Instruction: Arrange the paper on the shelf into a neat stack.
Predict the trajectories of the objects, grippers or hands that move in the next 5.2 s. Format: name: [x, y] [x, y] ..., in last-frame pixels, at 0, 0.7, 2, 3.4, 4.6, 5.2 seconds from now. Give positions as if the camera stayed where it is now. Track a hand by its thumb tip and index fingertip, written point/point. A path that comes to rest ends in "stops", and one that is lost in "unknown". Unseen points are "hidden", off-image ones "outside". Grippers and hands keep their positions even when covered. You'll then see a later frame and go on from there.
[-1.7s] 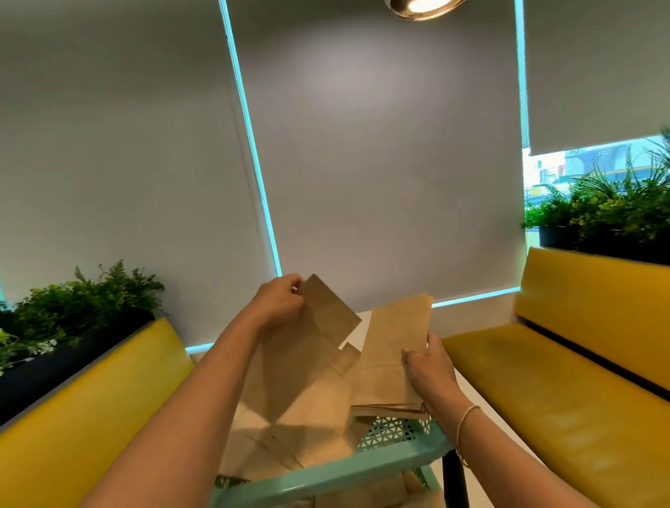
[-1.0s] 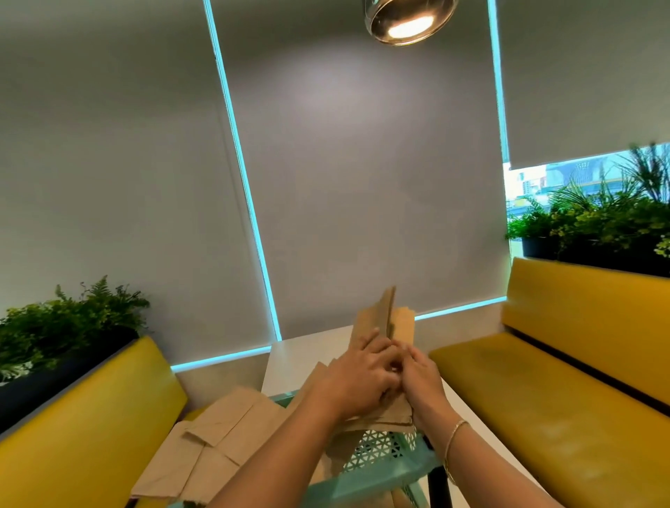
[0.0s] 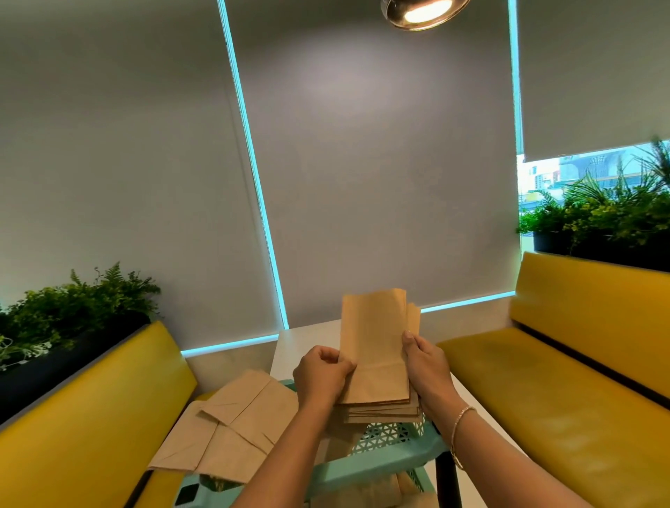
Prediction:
stack of brown paper bags: [383, 408] [393, 360] [394, 356] [402, 359] [388, 365] [373, 373]
brown paper bag: [374, 347] [359, 351] hidden hidden hidden hidden
brown paper bag: [337, 438] [337, 438] [313, 367] [371, 368] hidden hidden
brown paper bag: hidden hidden [329, 435] [323, 414] [366, 379] [372, 380]
left hand: [350, 355]/[340, 355] [337, 361]/[332, 368] [314, 337]/[309, 324] [327, 382]/[311, 360] [319, 385]/[347, 389] [348, 358]/[337, 357]
right hand: [405, 328]/[390, 336] [399, 335]/[394, 327] [398, 351]/[423, 334] [394, 350]/[417, 330] [382, 348]/[410, 327] [371, 360]/[392, 333]

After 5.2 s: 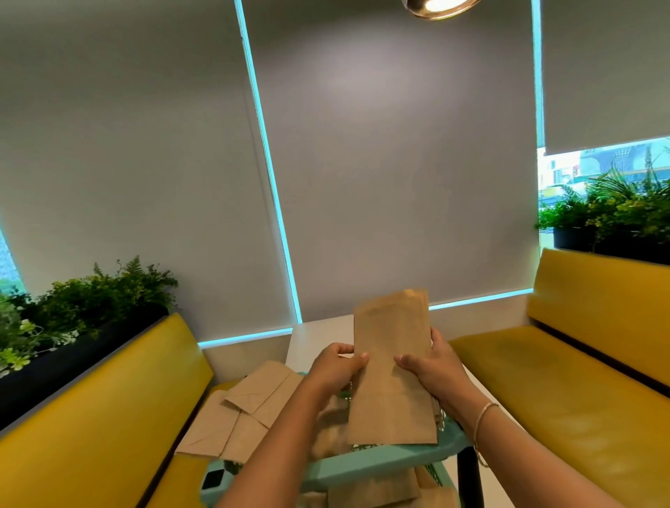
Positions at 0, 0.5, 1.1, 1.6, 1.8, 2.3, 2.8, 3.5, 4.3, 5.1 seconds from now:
stack of brown paper bags: [393, 367] [394, 369] [394, 369] [401, 397] [406, 400] [403, 368] [395, 370] [391, 373] [389, 377] [396, 377]
brown paper bag: [267, 393] [291, 408] [336, 280] [409, 349] [408, 354] [387, 363] [390, 369] hidden hidden hidden
brown paper bag: [246, 437] [246, 437] [246, 437] [246, 437] [246, 437] [246, 437] [246, 437] [276, 401] [388, 322] [398, 372]
left hand: [367, 351]/[356, 350] [281, 402]/[244, 371] [309, 266]/[308, 263] [356, 386]/[365, 384] [367, 400]/[374, 387] [394, 377]/[353, 364] [324, 370]/[291, 345] [272, 341]/[253, 331] [332, 331]/[345, 320] [367, 381]/[357, 371]
right hand: [391, 353]/[411, 327] [392, 353]/[412, 329] [396, 351]/[415, 329] [413, 340]/[427, 328] [420, 330]/[440, 308] [423, 327]/[441, 315] [393, 356]/[417, 330] [395, 355]/[426, 308] [409, 326]/[397, 343] [420, 319]/[408, 346]

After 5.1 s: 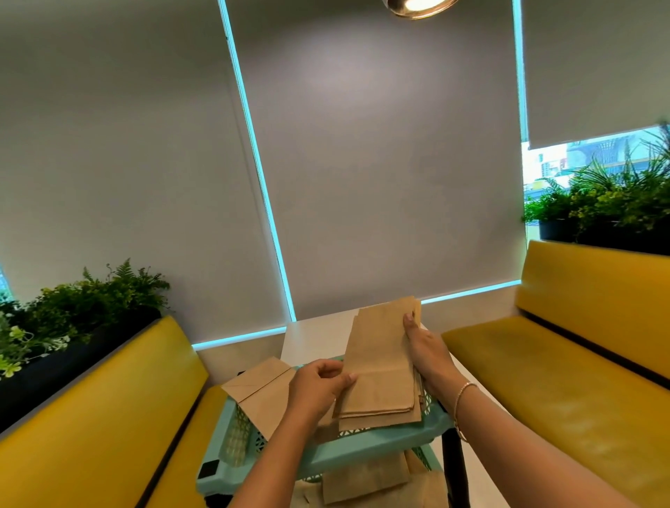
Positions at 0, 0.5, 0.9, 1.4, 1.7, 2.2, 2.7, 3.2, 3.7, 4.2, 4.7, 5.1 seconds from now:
stack of brown paper bags: [383, 367] [382, 364] [382, 364] [381, 365] [380, 365] [380, 365] [398, 372] [397, 368] [396, 365] [379, 366] stops
brown paper bag: [379, 358] [379, 356] [377, 360] [374, 355] [372, 355] [372, 354] [351, 338] [338, 350] [335, 362] [363, 361] hidden hidden
brown paper bag: [267, 396] [267, 396] [267, 396] [267, 396] [267, 396] [267, 396] [267, 396] [267, 396] [267, 396] [267, 396] [267, 396] [277, 405]
left hand: [356, 372]/[347, 362] [356, 363]/[341, 350] [357, 403]/[353, 348] [338, 373]/[333, 345] [338, 369]/[332, 362] [339, 359]/[335, 355] [337, 346]/[330, 351] [322, 359]/[317, 366] [325, 379]/[325, 379] [346, 379]/[326, 355] [245, 400]/[210, 393] [264, 397]/[233, 395]
right hand: [406, 311]/[395, 337] [407, 312]/[395, 342] [409, 313]/[396, 339] [410, 313]/[399, 339] [408, 313]/[397, 344] [408, 312]/[397, 342] [407, 314]/[393, 337] [392, 332]/[390, 340] [403, 327]/[398, 340] [382, 346]/[405, 312] [381, 349]/[380, 327] [382, 349]/[381, 334]

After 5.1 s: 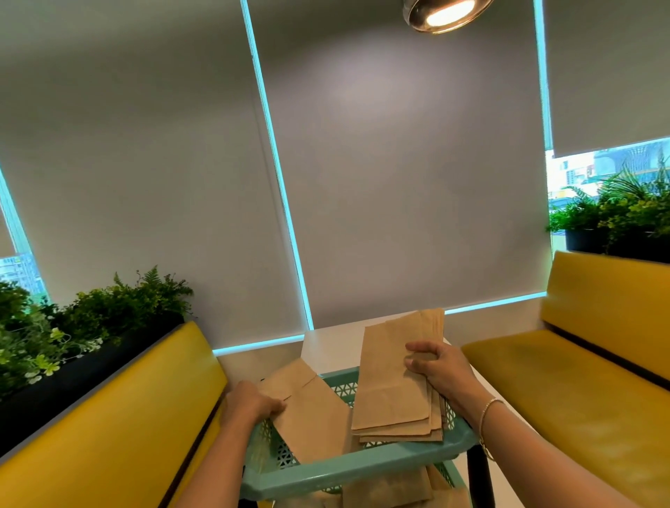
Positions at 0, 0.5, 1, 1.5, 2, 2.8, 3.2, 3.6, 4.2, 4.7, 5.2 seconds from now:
stack of brown paper bags: [398, 377] [397, 375] [399, 372] [351, 388] [352, 398] [354, 404] [352, 397] [349, 368] [348, 364] [345, 357] [350, 387]
brown paper bag: [309, 412] [339, 323] [394, 361] hidden hidden hidden hidden hidden hidden hidden hidden
left hand: [287, 405]/[256, 401] [305, 318]/[303, 321] [346, 398]/[373, 397] [324, 378]/[296, 336] [323, 399]/[303, 389] [321, 400]/[316, 363] [315, 399]/[312, 376] [312, 354]/[276, 331] [346, 408]/[333, 391] [320, 400]/[319, 383] [308, 383]/[291, 369]
right hand: [404, 361]/[403, 345] [408, 347]/[406, 346] [411, 366]/[400, 341] [356, 359]/[309, 317] [380, 379]/[387, 348] [393, 377]/[374, 345] [389, 376]/[381, 350] [382, 358]/[372, 350] [367, 398]/[357, 381] [369, 334]/[378, 312] [400, 385]/[395, 368]

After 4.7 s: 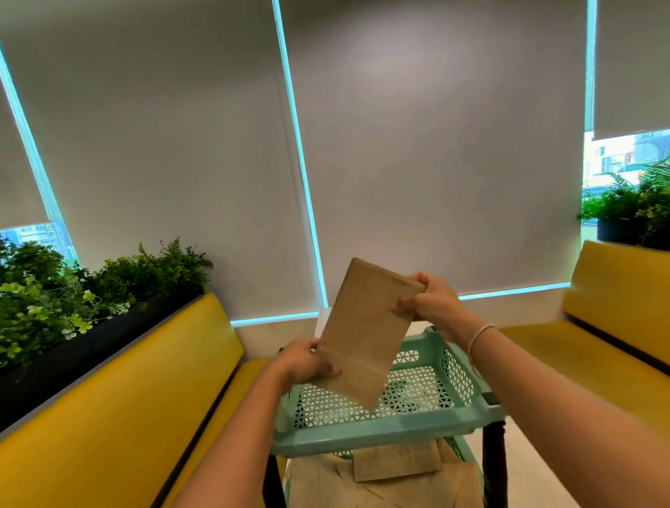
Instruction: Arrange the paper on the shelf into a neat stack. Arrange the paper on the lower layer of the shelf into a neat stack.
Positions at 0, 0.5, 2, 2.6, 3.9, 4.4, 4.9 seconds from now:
stack of brown paper bags: [364, 331] [368, 360] [372, 391] stops
small bunch of brown paper bags: [396, 461] [396, 461] [396, 461] [396, 461] [368, 485] [366, 498] [360, 499]
left hand: [338, 371]/[337, 354] [327, 354]/[310, 340] [328, 405]/[311, 406] [386, 474]/[381, 466] [354, 471]/[361, 481] [348, 477]/[352, 477] [324, 480]/[336, 478]
right hand: [390, 310]/[400, 288] [418, 361]/[413, 345] [421, 383]/[423, 381] outside [385, 481]/[368, 469] [390, 493]/[388, 482] [392, 506]/[385, 498]

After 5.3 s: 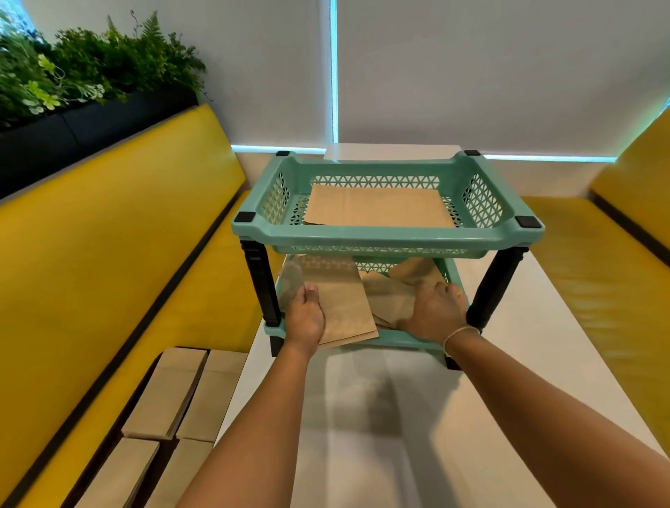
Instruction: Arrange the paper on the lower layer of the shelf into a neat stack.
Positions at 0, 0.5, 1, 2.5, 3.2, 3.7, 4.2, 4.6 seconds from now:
small bunch of brown paper bags: [339, 301] [339, 300] [335, 305] [338, 304] [334, 319] [341, 311] [336, 309] [341, 312]
brown paper bag: [393, 300] [395, 296] [347, 300] hidden hidden hidden hidden hidden
brown paper bag: hidden hidden [383, 285] [398, 295] [360, 298] [354, 299] hidden hidden
brown paper bag: hidden hidden hidden hidden [439, 303] [439, 303] [368, 305] [342, 308]
left hand: [310, 281]/[321, 282] [309, 281]/[320, 283] [311, 278]/[322, 283] [319, 284]/[317, 279] [320, 282]/[317, 279] [321, 283]/[319, 279] [321, 282]/[321, 278] [331, 287]/[325, 284]
right hand: [392, 317]/[419, 291] [419, 281]/[418, 280] [368, 303]/[368, 302] [420, 268]/[414, 268] [384, 290]/[380, 291] [379, 281]/[378, 282] [392, 306]/[383, 304] [378, 300]/[376, 287]

